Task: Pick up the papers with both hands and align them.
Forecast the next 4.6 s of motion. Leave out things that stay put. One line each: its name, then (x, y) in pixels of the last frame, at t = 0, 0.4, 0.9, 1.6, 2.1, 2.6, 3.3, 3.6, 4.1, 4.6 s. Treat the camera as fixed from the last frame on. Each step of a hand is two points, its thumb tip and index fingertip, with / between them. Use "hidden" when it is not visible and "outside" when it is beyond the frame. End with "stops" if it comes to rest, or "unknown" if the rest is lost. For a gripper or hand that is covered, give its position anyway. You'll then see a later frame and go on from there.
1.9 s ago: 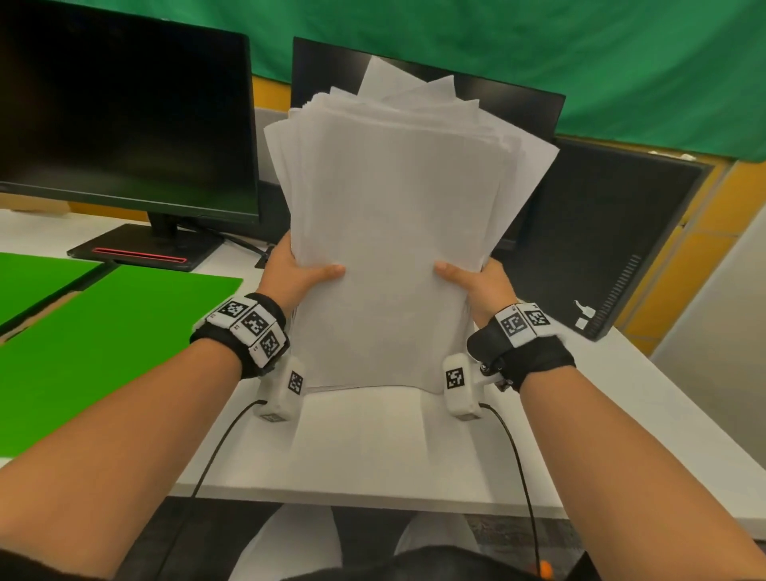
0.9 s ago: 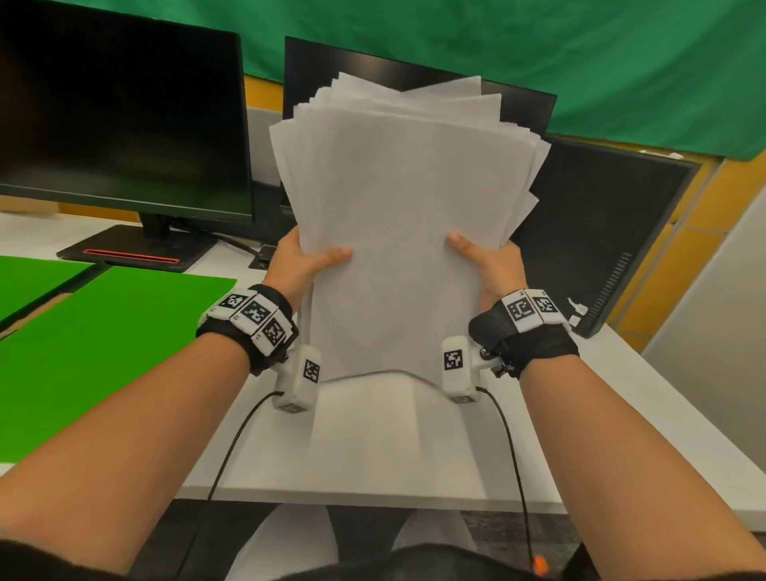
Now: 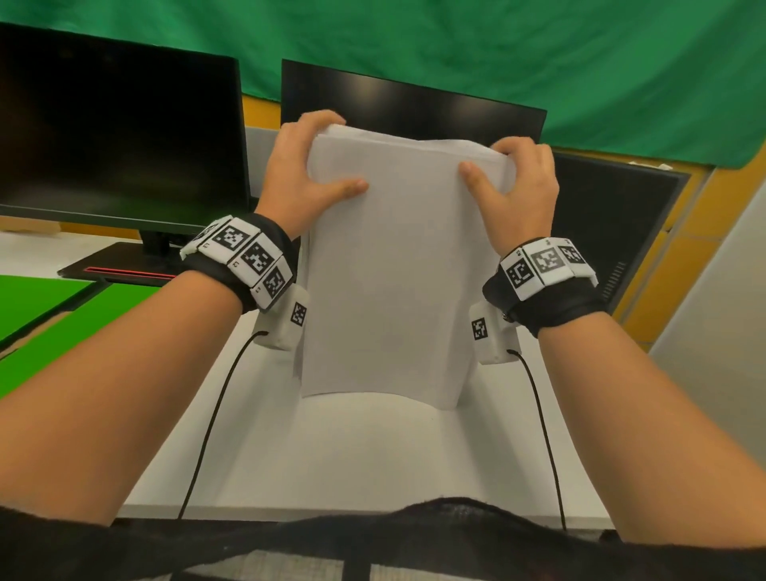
stack of white papers: (395, 266) (395, 267) (395, 265) (392, 277) (386, 272) (388, 276) (384, 256) (383, 262) (389, 299) (377, 311)
left hand: (369, 181)/(341, 125) (361, 175)/(334, 130) (341, 153)/(320, 126) (338, 297)/(329, 275) (322, 274)/(321, 245) (338, 257)/(331, 230) (343, 234)/(325, 163) (299, 244)/(302, 227) (307, 297)/(306, 268) (288, 301)/(289, 280)
right hand: (467, 164)/(492, 147) (470, 161)/(496, 150) (501, 155)/(510, 149) (437, 282)/(451, 268) (435, 280)/(446, 257) (442, 262)/(454, 241) (439, 248)/(441, 234) (489, 253)/(552, 203) (479, 302)/(490, 282) (450, 331)/(458, 318)

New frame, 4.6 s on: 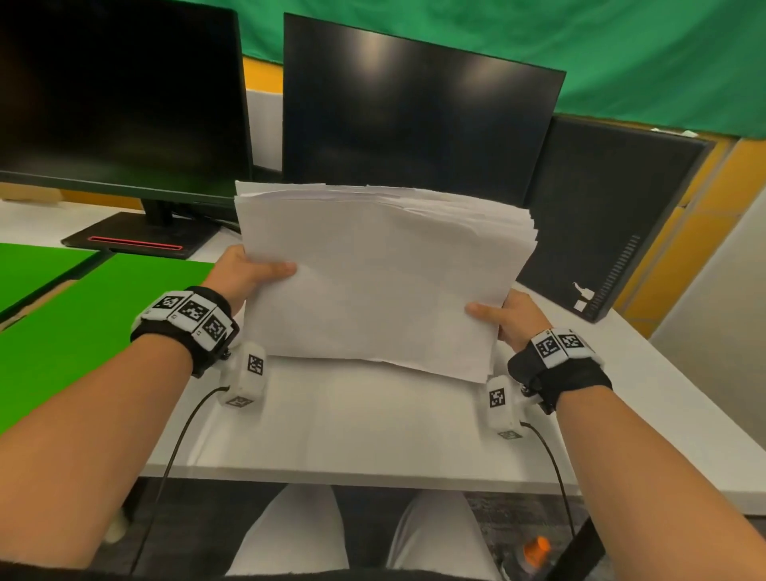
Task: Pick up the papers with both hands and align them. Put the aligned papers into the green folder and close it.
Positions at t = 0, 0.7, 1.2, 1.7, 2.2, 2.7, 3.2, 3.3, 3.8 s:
stack of white papers: (383, 281) (389, 258) (385, 195) (390, 243) (393, 243) (393, 240) (388, 240) (391, 241) (385, 231)
left hand: (292, 270)/(294, 248) (299, 255)/(284, 226) (334, 198)/(321, 187) (341, 204)/(321, 169) (352, 161)/(331, 141) (354, 139)/(302, 93) (342, 139)/(294, 90) (345, 172)/(311, 139) (337, 223)/(318, 204)
right hand: (457, 302)/(465, 290) (486, 281)/(489, 264) (492, 152)/(515, 116) (450, 182)/(475, 170) (469, 176)/(473, 179) (490, 134)/(542, 108) (488, 150)/(529, 129) (470, 190)/(492, 176) (440, 238)/(445, 226)

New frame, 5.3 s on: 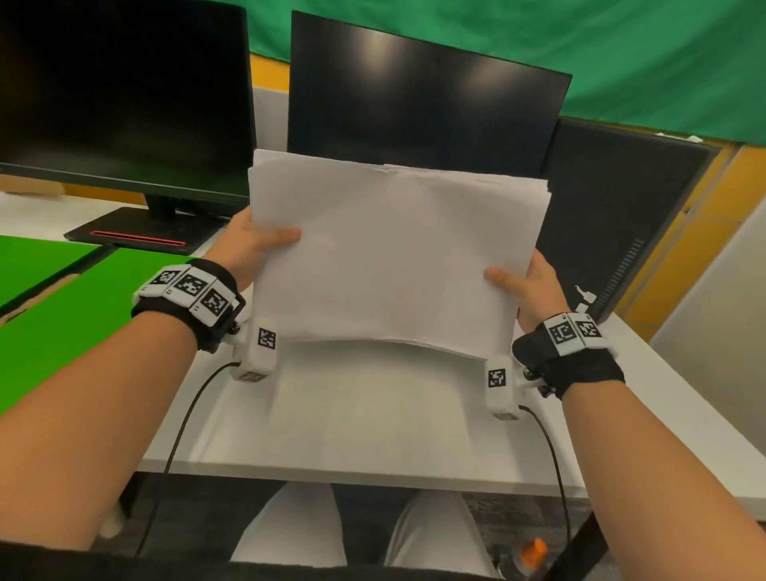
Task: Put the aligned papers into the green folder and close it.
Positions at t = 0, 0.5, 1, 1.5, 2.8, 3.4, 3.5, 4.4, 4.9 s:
stack of white papers: (393, 255) (397, 259) (394, 253) (391, 280) (395, 245) (388, 281) (388, 281) (411, 205) (395, 240)
left hand: (302, 232)/(302, 206) (282, 239)/(300, 209) (292, 218)/(294, 183) (299, 246)/(305, 211) (304, 192)/(302, 181) (311, 254)/(298, 242) (317, 255)/(297, 236) (365, 212)/(349, 189) (362, 234)/(342, 214)
right hand: (484, 270)/(493, 241) (499, 279)/(495, 255) (491, 276)/(492, 251) (495, 259)/(498, 240) (478, 260)/(485, 245) (457, 311)/(469, 304) (459, 310)/(471, 300) (462, 209)/(470, 196) (439, 246)/(447, 238)

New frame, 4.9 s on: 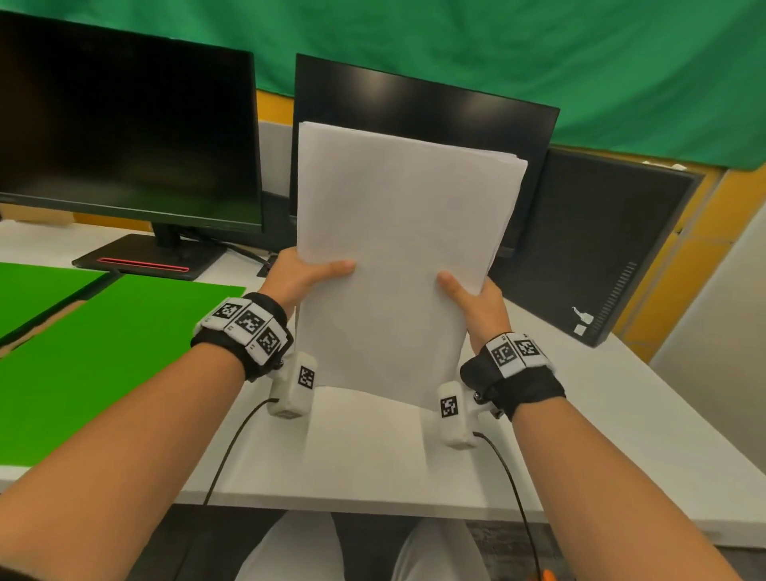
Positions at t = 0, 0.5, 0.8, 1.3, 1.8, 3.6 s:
stack of white papers: (395, 266) (396, 264) (395, 265) (374, 253) (368, 280) (336, 442)
green folder: (84, 329) (84, 329) (84, 329) (84, 329) outside (231, 406)
left hand: (363, 262)/(343, 242) (363, 216)/(346, 187) (358, 278)/(338, 251) (327, 287)/(312, 271) (170, 384)/(155, 358) (243, 427)/(244, 381)
right hand: (438, 272)/(445, 264) (469, 191)/(490, 182) (435, 274)/(438, 266) (409, 336)/(411, 321) (402, 325)/(410, 318) (357, 376)/(367, 364)

